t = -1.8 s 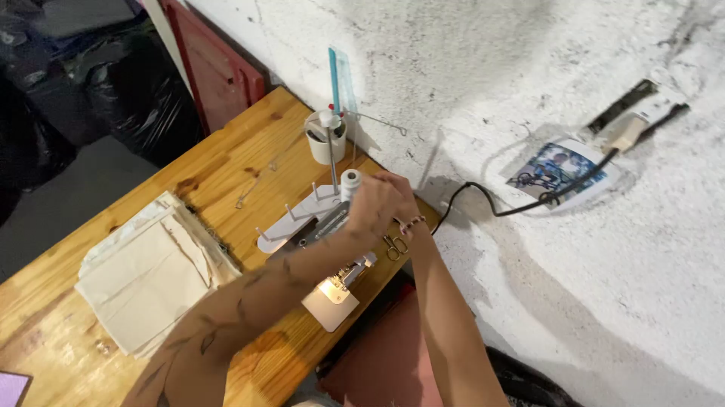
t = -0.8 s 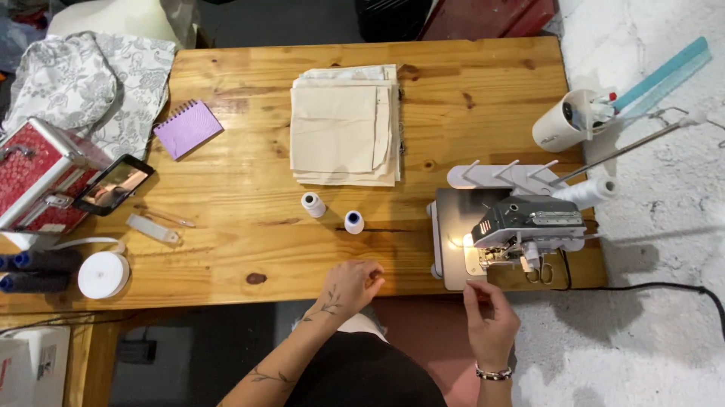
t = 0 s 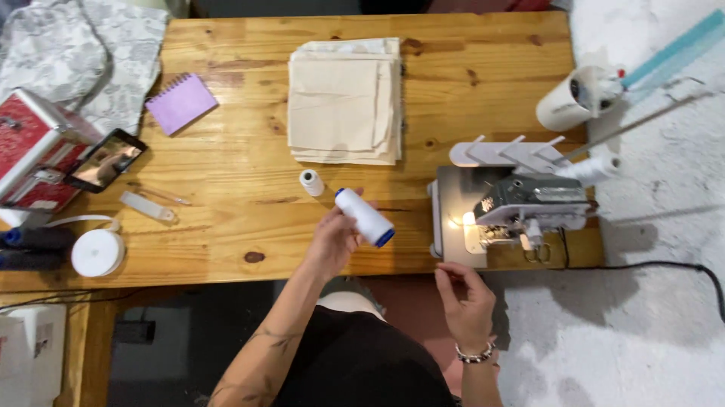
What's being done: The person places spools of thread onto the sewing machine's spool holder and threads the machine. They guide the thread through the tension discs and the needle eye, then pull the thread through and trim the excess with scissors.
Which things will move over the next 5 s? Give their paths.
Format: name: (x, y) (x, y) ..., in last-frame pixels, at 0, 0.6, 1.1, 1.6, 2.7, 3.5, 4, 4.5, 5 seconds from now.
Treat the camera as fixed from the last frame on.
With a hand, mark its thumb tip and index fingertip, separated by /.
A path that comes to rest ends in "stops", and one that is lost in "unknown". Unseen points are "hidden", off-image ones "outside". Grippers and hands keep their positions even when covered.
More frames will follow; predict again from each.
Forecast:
white thread spool with blue core: (364, 217) (400, 266) (401, 273) (452, 240) (557, 133) (563, 133) stops
left hand: (356, 222)/(362, 192) (411, 253)/(421, 230) (425, 263)/(423, 251) (453, 269)/(468, 232) (554, 148)/(580, 133) (696, 40)/(674, 55) (667, 67)/(657, 72) (666, 68)/(657, 75) (673, 74)/(668, 79)
right hand: (441, 273)/(440, 268) (410, 289)/(413, 271) (446, 272)/(440, 274) (563, 238)/(552, 243) (695, 32)/(680, 49) (705, 44)/(715, 48) (705, 103)/(706, 105) (684, 103)/(679, 108) (688, 82)/(702, 81)

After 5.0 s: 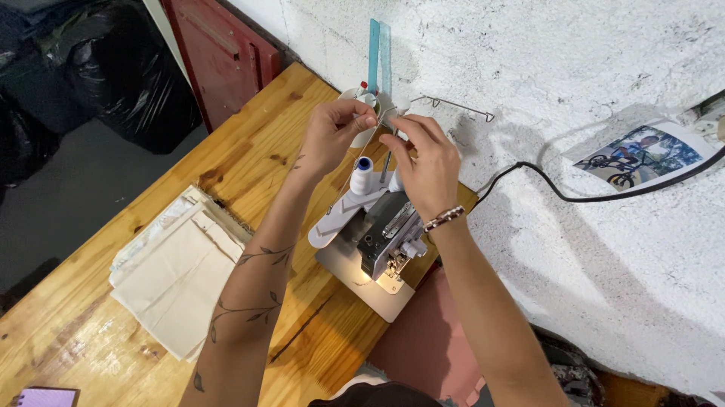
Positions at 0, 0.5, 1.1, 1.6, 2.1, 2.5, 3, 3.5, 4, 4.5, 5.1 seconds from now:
left hand: (377, 114)/(378, 117) (323, 115)/(316, 99) (405, 221)/(392, 217) (385, 216)/(381, 216) (401, 210)/(398, 210) (383, 221)/(378, 226) (376, 229)/(373, 228) (394, 232)/(388, 222) (469, 197)/(490, 175) (477, 214)/(481, 220) (471, 208)/(470, 218)
right hand: (385, 129)/(392, 119) (423, 141)/(419, 140) (446, 202)/(444, 202) (428, 211)/(428, 211) (417, 205)/(416, 206) (405, 207)/(404, 207) (389, 208)/(392, 209) (419, 189)/(415, 188) (470, 203)/(465, 199) (517, 212)/(511, 209) (566, 218)/(562, 215)

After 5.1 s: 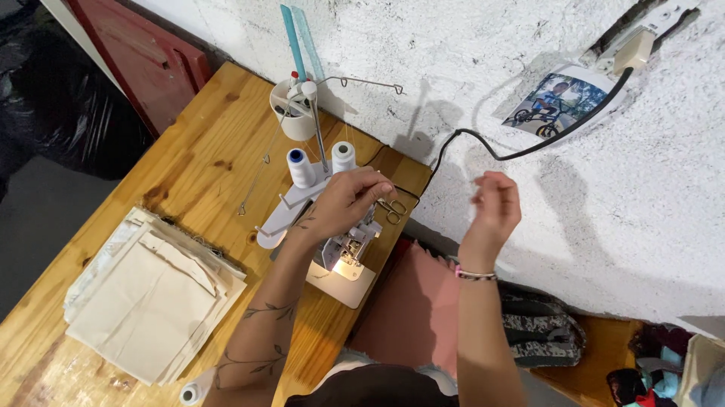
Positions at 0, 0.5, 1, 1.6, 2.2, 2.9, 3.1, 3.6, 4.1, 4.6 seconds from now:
left hand: (392, 184)/(395, 194) (382, 182)/(387, 171) (381, 190)/(383, 191) (375, 194)/(379, 202) (368, 207)/(374, 202) (364, 206)/(362, 205) (364, 211)/(360, 213) (356, 202)/(354, 201) (356, 201)/(353, 199) (356, 197)/(354, 194)
right hand: (490, 178)/(485, 176) (383, 205)/(390, 174) (397, 191)/(396, 184) (386, 204)/(381, 205) (380, 196)/(376, 202) (372, 210)/(384, 207) (358, 216)/(371, 210) (371, 208)/(372, 209) (412, 196)/(410, 198) (426, 196)/(424, 199)

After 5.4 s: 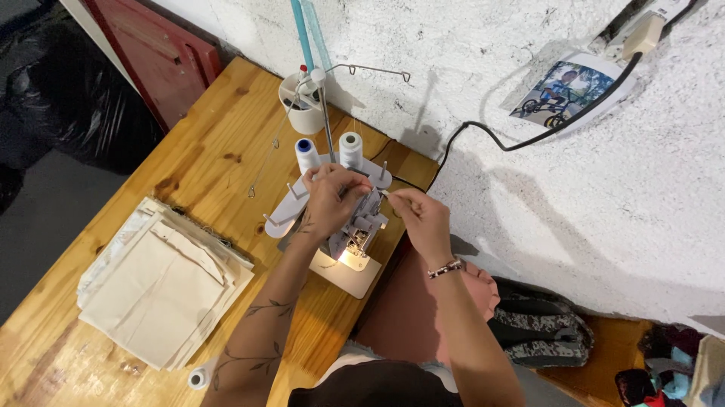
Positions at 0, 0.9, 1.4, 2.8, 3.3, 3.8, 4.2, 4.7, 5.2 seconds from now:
metal scissors: hidden (397, 201) (397, 208) (386, 234) (388, 233) (385, 232) (387, 232) (427, 218) (397, 212)
right hand: (389, 195)/(388, 195) (404, 195)/(404, 193) (405, 225)/(408, 218) (376, 262)/(379, 274) (381, 259)/(384, 274) (376, 260)/(381, 272) (377, 259)/(381, 272) (405, 234)/(409, 257) (402, 223)/(404, 220)

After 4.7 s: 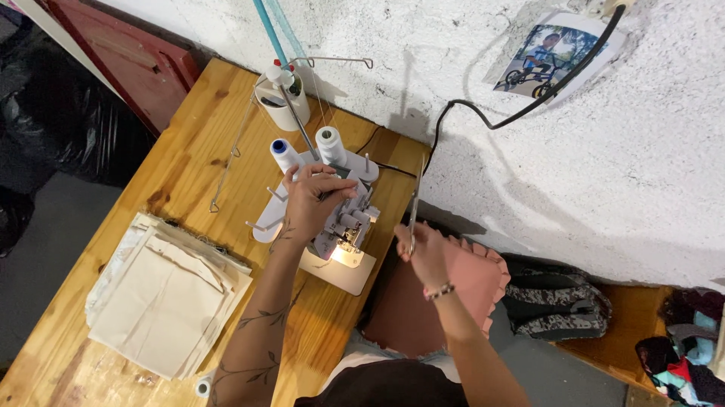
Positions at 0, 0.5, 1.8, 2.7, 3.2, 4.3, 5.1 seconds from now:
metal scissors: (415, 208) (389, 202) (382, 201) stops
left hand: (356, 190)/(354, 185) (356, 193)/(354, 185) (332, 190)/(324, 170) (235, 182)/(232, 172) (268, 122)/(261, 115) (243, 220)/(238, 213) (286, 156)/(271, 146)
right hand: (394, 227)/(400, 249) (396, 213)/(397, 209) (462, 187)/(464, 185) (391, 178)/(388, 174) (356, 204)/(354, 200) (260, 229)/(250, 197) (259, 228)/(252, 222)

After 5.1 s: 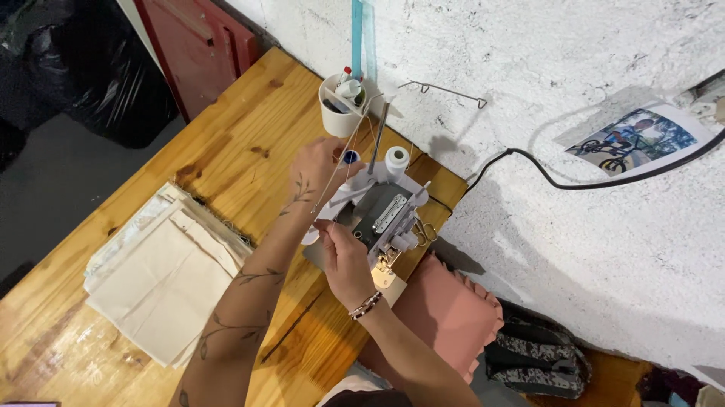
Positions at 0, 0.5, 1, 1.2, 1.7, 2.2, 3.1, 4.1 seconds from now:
left hand: (359, 166)/(346, 152) (361, 163)/(358, 146) (361, 161)/(358, 146) (349, 166)/(359, 150) (349, 168)/(356, 147) (350, 172)/(357, 149) (357, 173)/(356, 152) (306, 191)/(301, 159)
right hand: (324, 232)/(315, 223) (332, 222)/(316, 226) (333, 215)/(321, 223) (336, 209)/(323, 218) (342, 196)/(329, 200) (347, 188)/(336, 189) (360, 176)/(352, 173) (313, 235)/(341, 203)

